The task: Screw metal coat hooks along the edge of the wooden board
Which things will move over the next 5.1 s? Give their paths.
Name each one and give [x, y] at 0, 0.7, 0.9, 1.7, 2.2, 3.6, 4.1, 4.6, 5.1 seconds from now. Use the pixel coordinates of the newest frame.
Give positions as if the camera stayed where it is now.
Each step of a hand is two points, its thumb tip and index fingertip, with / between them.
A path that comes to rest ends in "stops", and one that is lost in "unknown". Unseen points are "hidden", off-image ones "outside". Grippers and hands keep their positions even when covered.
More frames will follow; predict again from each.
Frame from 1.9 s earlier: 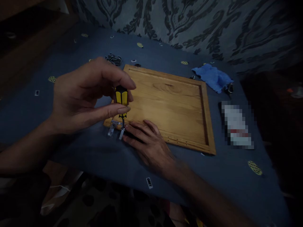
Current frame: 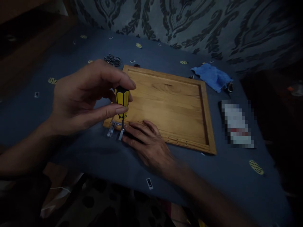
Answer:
left hand: [125, 113]/[145, 77] [131, 120]/[145, 95] [130, 122]/[140, 96] [129, 106]/[131, 82] [131, 110]/[136, 89] [131, 120]/[137, 90] [129, 112]/[133, 80] [129, 117]/[139, 90] [133, 114]/[138, 77]

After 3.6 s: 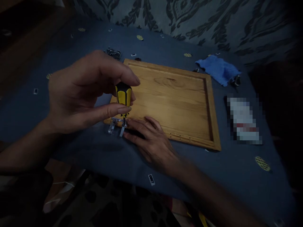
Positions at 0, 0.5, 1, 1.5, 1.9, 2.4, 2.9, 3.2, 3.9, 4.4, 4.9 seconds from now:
yellow and black screwdriver: [124, 100] [121, 96] [123, 99] [124, 98] [116, 88] [124, 97] [126, 99] [124, 99] [115, 86] [123, 96] [126, 99]
left hand: [131, 117]/[138, 82] [130, 107]/[134, 71] [130, 113]/[140, 83] [134, 110]/[139, 68] [122, 95]/[119, 54] [132, 109]/[133, 77] [130, 109]/[144, 79] [133, 110]/[142, 78] unknown

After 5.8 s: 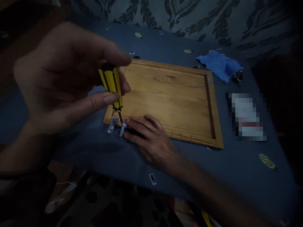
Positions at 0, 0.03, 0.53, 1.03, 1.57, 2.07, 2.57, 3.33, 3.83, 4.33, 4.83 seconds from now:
yellow and black screwdriver: [113, 88] [114, 89] [118, 94] [120, 97] [118, 96] [120, 101] [111, 86] [121, 97] [118, 92] [114, 87] [121, 95]
left hand: [121, 108]/[121, 64] [122, 105]/[122, 60] [125, 111]/[133, 73] [125, 116]/[140, 77] [124, 107]/[133, 68] [116, 104]/[129, 52] [121, 106]/[131, 57] [129, 109]/[151, 73] unknown

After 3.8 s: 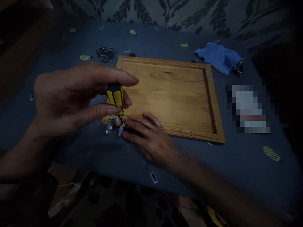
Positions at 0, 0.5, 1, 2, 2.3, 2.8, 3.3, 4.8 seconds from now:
yellow and black screwdriver: [112, 95] [108, 91] [115, 97] [115, 101] [116, 102] [118, 102] [120, 103] hidden

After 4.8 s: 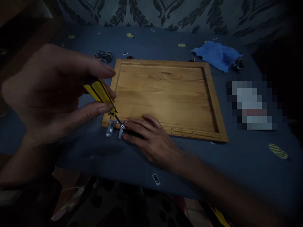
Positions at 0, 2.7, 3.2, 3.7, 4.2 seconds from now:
yellow and black screwdriver: hidden [110, 103] [111, 104] [100, 94] [108, 100]

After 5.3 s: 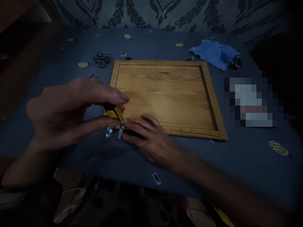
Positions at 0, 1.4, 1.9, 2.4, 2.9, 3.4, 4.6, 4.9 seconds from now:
yellow and black screwdriver: [114, 113] [99, 96] [101, 96] [99, 94] [124, 103] [160, 118] [153, 115] [143, 114]
left hand: [115, 121]/[138, 101] [105, 105]/[97, 65] [112, 106]/[103, 70] [111, 101]/[103, 70] [133, 115]/[141, 85] [123, 153]/[121, 121] [121, 139]/[121, 124] [121, 139]/[121, 124]
right hand: [134, 139]/[121, 136] [135, 138]/[121, 136] [136, 138]/[122, 136] [136, 137]/[122, 135] [123, 123]/[114, 89] [145, 128]/[143, 105] [135, 126]/[131, 105] [129, 123]/[125, 108]

